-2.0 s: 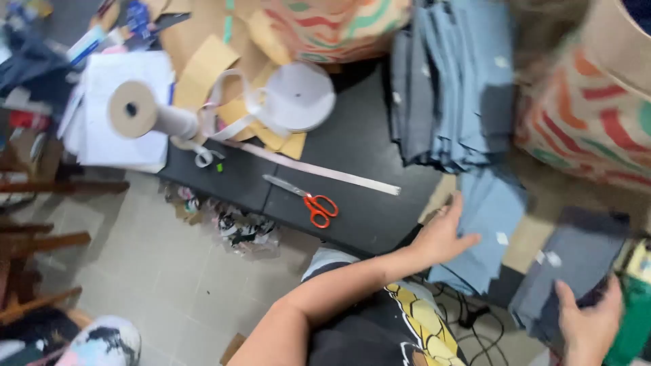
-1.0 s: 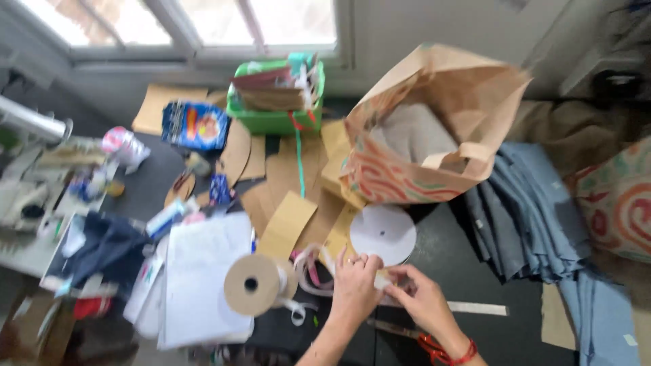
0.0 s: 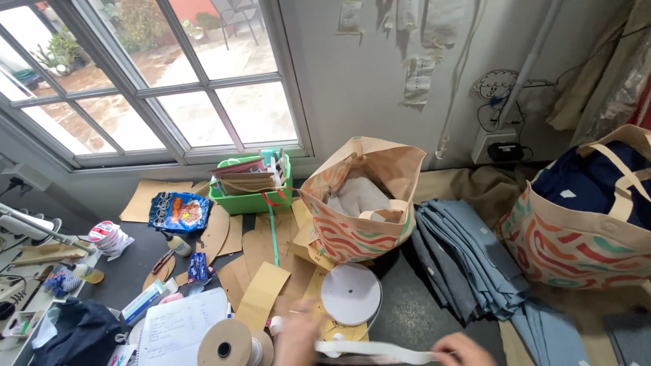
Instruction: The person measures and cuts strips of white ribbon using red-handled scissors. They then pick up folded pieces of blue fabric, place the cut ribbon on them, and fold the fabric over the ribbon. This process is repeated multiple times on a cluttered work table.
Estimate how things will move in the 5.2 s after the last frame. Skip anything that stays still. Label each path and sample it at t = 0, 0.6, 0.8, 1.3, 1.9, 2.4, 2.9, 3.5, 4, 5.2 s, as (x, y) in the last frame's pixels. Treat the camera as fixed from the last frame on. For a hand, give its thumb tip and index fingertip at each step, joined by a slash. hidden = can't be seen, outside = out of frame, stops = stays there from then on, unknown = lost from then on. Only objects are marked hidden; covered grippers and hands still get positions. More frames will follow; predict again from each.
white ribbon strip: (374, 351) outside outside (417, 362) (405, 364) (397, 364) (397, 363) (395, 364) (394, 363) outside
left hand: (310, 342)/(329, 319) outside outside (355, 365)/outside (327, 364)/outside (308, 361)/(303, 365) (308, 359)/(306, 356) (299, 364)/(297, 363) (296, 358)/outside (307, 363)/(303, 363)
right hand: (432, 352)/(431, 354) outside outside (481, 357)/(483, 352) (478, 356)/(482, 357) (480, 356)/(485, 358) (481, 356)/(486, 357) (484, 356)/(489, 357) (482, 354)/(488, 357) outside/(502, 362)

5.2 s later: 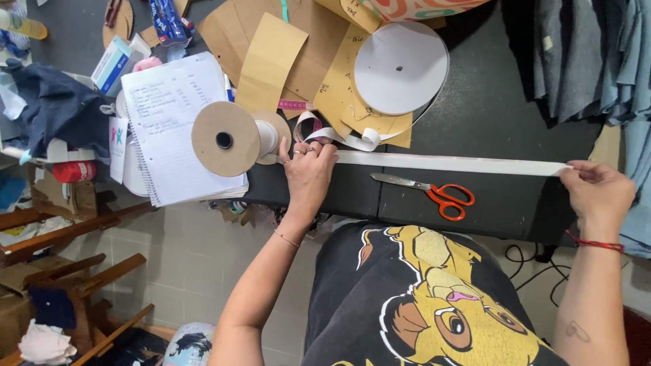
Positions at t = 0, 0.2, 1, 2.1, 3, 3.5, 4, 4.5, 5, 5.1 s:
red-handled scissors: (430, 189) (430, 189) (432, 186) (385, 196) (484, 173) outside outside (631, 180) (608, 172) (614, 168)
white ribbon strip: hidden hidden hidden hidden hidden (478, 155) (478, 158) (420, 169) (451, 166) (450, 166)
left hand: (332, 154)/(328, 154) (336, 156)/(333, 152) (334, 151)/(332, 158) (363, 173)/(342, 167) (449, 186)/(443, 170) (336, 117)/(365, 102) (224, 67)/(205, 66) (511, 188)/(516, 168) (351, 157)/(338, 164) (340, 156)/(331, 164)
right hand: (565, 170)/(570, 166) (570, 161)/(574, 160) (452, 217)/(450, 189) (379, 237)/(387, 212) (440, 197)/(464, 186) (642, 178)/outside outside (552, 180)/(583, 181) (588, 168)/(598, 175) (585, 167)/(602, 172)

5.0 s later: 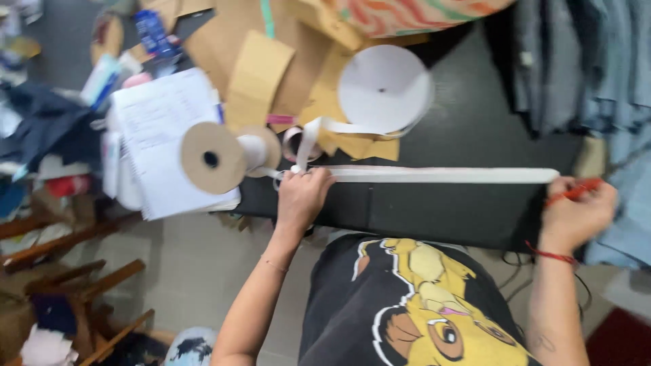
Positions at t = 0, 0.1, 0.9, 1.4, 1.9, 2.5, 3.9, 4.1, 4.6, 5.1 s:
red-handled scissors: (588, 187) (594, 184) (589, 188) (387, 211) (384, 205) (476, 189) (621, 184) (596, 172) (600, 165) (535, 198)
white ribbon strip: hidden hidden hidden hidden hidden (407, 209) (467, 184) (445, 179) (442, 177) (453, 173)
left hand: (335, 176)/(322, 182) (324, 174)/(315, 183) (318, 171)/(318, 175) (342, 172)/(345, 172) (344, 179)/(346, 179) (394, 217)/(390, 201) (389, 189)/(373, 188) (342, 182)/(330, 187) (326, 168)/(320, 173) (345, 169)/(346, 172)
right hand: (570, 182)/(578, 189) (566, 181)/(582, 187) (563, 177)/(581, 188) (391, 227)/(387, 236) (379, 239)/(384, 218) (422, 216)/(446, 199) (571, 183)/(601, 188) (561, 172)/(596, 172) (562, 167)/(589, 171) (507, 205)/(513, 193)

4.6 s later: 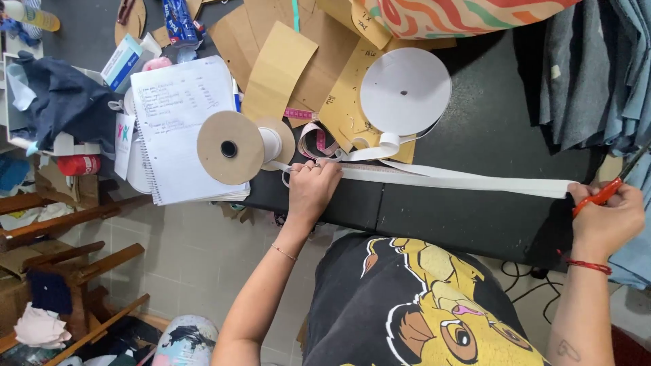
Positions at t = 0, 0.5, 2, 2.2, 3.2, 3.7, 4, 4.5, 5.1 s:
red-handled scissors: (615, 183) (550, 211) outside outside (618, 190) (612, 186) (612, 184) (610, 184) (581, 222)
white ribbon strip: (453, 183) (466, 181) (457, 207) stops
white ribbon strip: hidden hidden (555, 191) (517, 202) (453, 192) (454, 184) (456, 188) (454, 183) (457, 179)
left hand: (340, 166)/(333, 171) (360, 168)/(360, 171) (346, 134)/(384, 125) (277, 158)/(271, 121) (363, 192)/(360, 180) (337, 180)/(345, 173) (352, 192)/(331, 190) (339, 177)/(338, 180) (348, 173)/(349, 176)
right hand: (576, 182)/(604, 188) (520, 216)/(527, 205) outside outside (579, 191)/(605, 192) (573, 187)/(599, 191) (575, 188)/(601, 190) (576, 187)/(599, 190) (550, 211)/(571, 214)

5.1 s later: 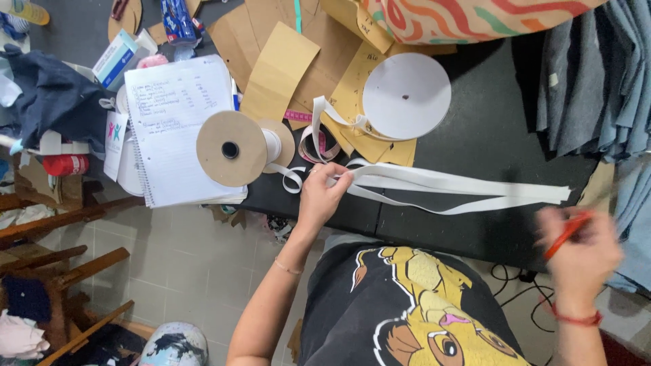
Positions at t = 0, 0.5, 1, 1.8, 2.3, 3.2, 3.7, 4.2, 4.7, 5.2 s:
red-handled scissors: (576, 224) (400, 214) (433, 214) (505, 119) stops
white ribbon strip: (455, 210) (455, 210) (455, 210) (455, 210) (455, 210) (455, 210) (455, 210) (455, 210) (455, 210) (491, 205)
white ribbon strip: (456, 182) (471, 170) (468, 170) (590, 173) outside outside outside hidden hidden hidden
folded light blue fabric piece: outside outside outside outside outside outside (638, 217) (648, 217) outside outside
left hand: (349, 175)/(350, 178) (381, 180)/(373, 175) (349, 191)/(348, 179) (562, 170)/(556, 165) outside (628, 291)/(626, 287) (602, 294)/(615, 293) (548, 246)/(564, 242) (576, 218)/(572, 204) (503, 198)/(504, 190)
right hand: (545, 213)/(565, 216) (399, 239)/(392, 228) (413, 243)/(425, 219) (560, 175)/(547, 161) outside outside outside outside outside (581, 218)/(572, 212)

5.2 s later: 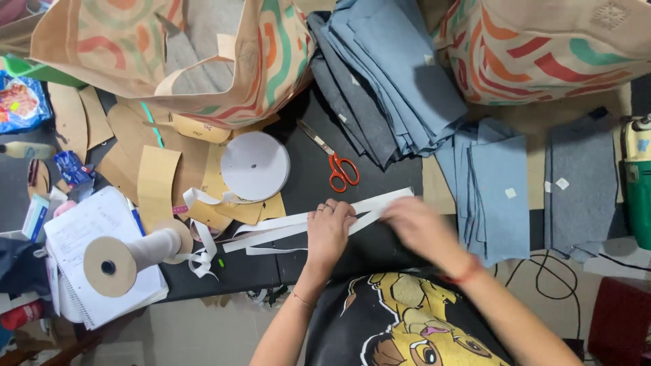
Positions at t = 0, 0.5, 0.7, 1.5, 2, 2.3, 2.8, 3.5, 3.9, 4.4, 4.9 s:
white ribbon strip: (356, 226) (275, 247) (392, 230) (580, 250) (375, 300) (408, 218) hidden hidden hidden hidden hidden
folded light blue fabric piece: (409, 66) (409, 66) (403, 60) (448, 81) (443, 207) (439, 201) (413, 202) (478, 211) stops
stack of light blue fabric: (395, 79) (395, 79) (395, 79) (395, 79) (395, 79) (395, 79) (395, 79) (395, 79) (386, 38) (372, 39) (378, 41)
left hand: (352, 220)/(348, 213) (425, 121)/(442, 109) (432, 112)/(433, 111) (458, 182)/(436, 181) (442, 288)/(471, 274) (440, 275)/(482, 272) (393, 224)/(380, 192) (367, 147)/(352, 119) (352, 141)/(337, 119) (377, 115)/(360, 97) (371, 111)/(362, 111)
right hand: (399, 220)/(390, 218) (359, 229)/(357, 228) (418, 240)/(411, 228) (632, 258)/(632, 259) (421, 343)/(432, 327) (451, 195)/(446, 188) (447, 220)/(441, 223) (433, 153)/(446, 126) (407, 75)/(411, 35) (366, 86)/(394, 40) (382, 93)/(389, 41)

